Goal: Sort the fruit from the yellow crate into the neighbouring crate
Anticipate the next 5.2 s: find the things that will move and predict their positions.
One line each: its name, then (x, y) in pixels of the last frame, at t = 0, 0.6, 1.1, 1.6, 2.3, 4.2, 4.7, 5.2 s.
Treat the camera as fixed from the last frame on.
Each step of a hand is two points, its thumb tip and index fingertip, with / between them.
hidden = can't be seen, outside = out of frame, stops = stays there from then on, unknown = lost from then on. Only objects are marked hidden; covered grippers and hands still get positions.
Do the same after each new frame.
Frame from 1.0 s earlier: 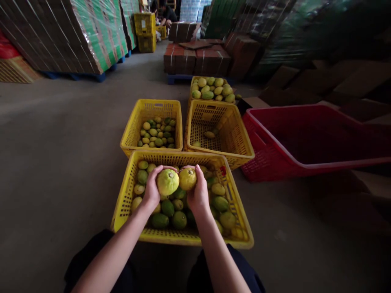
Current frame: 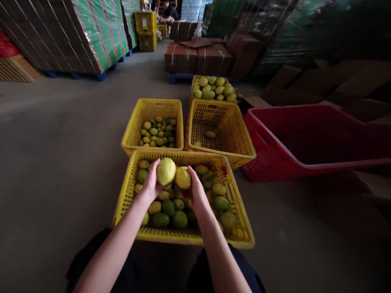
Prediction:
ridged yellow-green lemon: (166, 171) (165, 167) (160, 172) (162, 170) (161, 171) (186, 178) (186, 178) (180, 182)
small yellow lemon: (185, 177) (184, 176) (182, 174) (186, 178) (187, 179) (168, 164) (160, 166) (160, 180)
left hand: (160, 159)/(166, 162) (160, 158)/(164, 156) (150, 160)/(155, 160) (155, 161)/(162, 159) (156, 163)/(163, 160) (161, 158)/(166, 158) (153, 157)/(162, 156) (156, 170)/(160, 167)

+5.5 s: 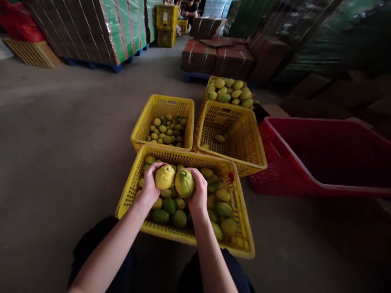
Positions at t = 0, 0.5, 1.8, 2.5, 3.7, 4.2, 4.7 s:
ridged yellow-green lemon: (185, 183) (186, 186) (185, 183) (194, 191) (178, 202) (222, 138) (213, 136)
left hand: (161, 164)/(164, 163) (163, 163)/(167, 165) (160, 161)/(167, 160) (159, 166)/(168, 160) (173, 202)/(171, 196) (174, 205)/(171, 194) (171, 204)/(167, 190)
right hand: (193, 170)/(185, 173) (196, 170)/(184, 172) (197, 167)/(186, 169) (202, 177)/(193, 176) (186, 192)/(182, 194) (235, 152)/(226, 146) (211, 180)/(212, 175)

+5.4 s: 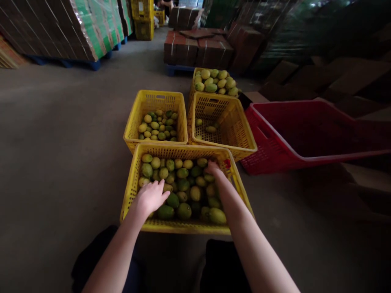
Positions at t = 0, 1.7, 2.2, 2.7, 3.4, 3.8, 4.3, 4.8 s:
large bumpy yellow lemon: hidden (162, 163) (169, 165) (169, 166) (169, 169) (170, 167) (169, 166) (166, 165)
smooth green-yellow lemon: hidden hidden (222, 149) (190, 174) (189, 172) (188, 171) (188, 167) (196, 175)
left hand: (167, 191)/(162, 181) (151, 153)/(169, 156) (157, 156)/(170, 154) unknown
right hand: (204, 171)/(203, 165) (187, 202)/(189, 194) (235, 132)/(208, 143) (199, 160)/(188, 166) (196, 161)/(186, 165) (194, 158)/(185, 163) (181, 162)/(181, 162) (197, 159)/(194, 162)

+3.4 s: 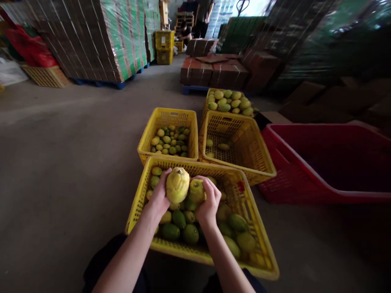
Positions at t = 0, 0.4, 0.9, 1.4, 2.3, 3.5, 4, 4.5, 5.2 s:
large bumpy yellow lemon: (177, 185) (178, 183) (178, 181) (174, 180) (180, 188) (177, 187) (180, 194) (182, 188) (191, 188)
smooth green-yellow lemon: (196, 191) (195, 189) (196, 186) (203, 194) (214, 192) (205, 191) hidden hidden (168, 187)
left hand: (172, 167)/(178, 170) (172, 167)/(176, 170) (169, 166)/(175, 167) (166, 172)/(178, 173) (174, 171)/(183, 170) (172, 170)/(181, 168) (169, 181)/(178, 178) unknown
right hand: (204, 180)/(194, 183) (202, 178)/(193, 181) (189, 180)/(189, 180) (206, 178)/(202, 181) (218, 176)/(211, 178) (212, 171)/(204, 180) (195, 179)/(182, 180) (171, 200)/(185, 176) (182, 195)/(191, 173)

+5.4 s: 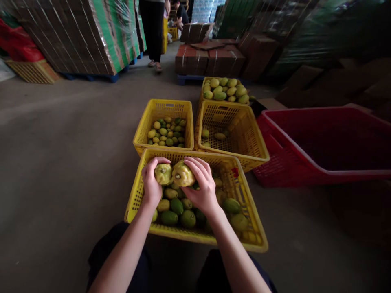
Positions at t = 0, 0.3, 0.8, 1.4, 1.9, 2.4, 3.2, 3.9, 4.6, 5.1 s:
large bumpy yellow lemon: (183, 173) (186, 170) (191, 173) (194, 167) (196, 168) (191, 170) (191, 171) (195, 169) (203, 162) (202, 161)
smooth green-yellow lemon: (163, 173) (163, 169) (172, 171) (168, 166) (164, 166) (166, 169) (168, 168) (171, 170) (174, 161) (172, 158)
left hand: (156, 159)/(167, 163) (153, 157)/(160, 158) (164, 159)/(168, 160) (161, 163)/(165, 159) (154, 156)/(162, 154) (159, 160)/(165, 159) (163, 164)/(168, 157) (164, 164)/(174, 164) (180, 170)/(167, 156) (170, 160)/(164, 146)
right hand: (180, 179)/(182, 160) (175, 177)/(191, 160) (195, 159)/(189, 163) (204, 158)/(194, 162) (205, 156)/(195, 158) (198, 161)/(193, 163) (199, 167)/(195, 163) (204, 163)/(194, 164) (196, 169)/(207, 155) (206, 166)/(210, 154)

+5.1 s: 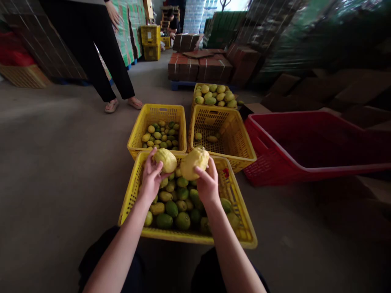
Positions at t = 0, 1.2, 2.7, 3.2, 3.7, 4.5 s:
large bumpy yellow lemon: (194, 163) (215, 181) (201, 138) stops
large wrinkled yellow-green lemon: hidden hidden (241, 159) (208, 173) (216, 174) (185, 179)
pale green lemon: hidden hidden hidden hidden (189, 161) (168, 171)
left hand: (163, 162)/(157, 149) (153, 191)/(149, 194) (180, 186)/(184, 183) unknown
right hand: (197, 167)/(200, 155) (219, 169)/(221, 169) (254, 148)/(231, 147) (212, 160)/(201, 162) (219, 160)/(210, 164) (186, 166)/(182, 172)

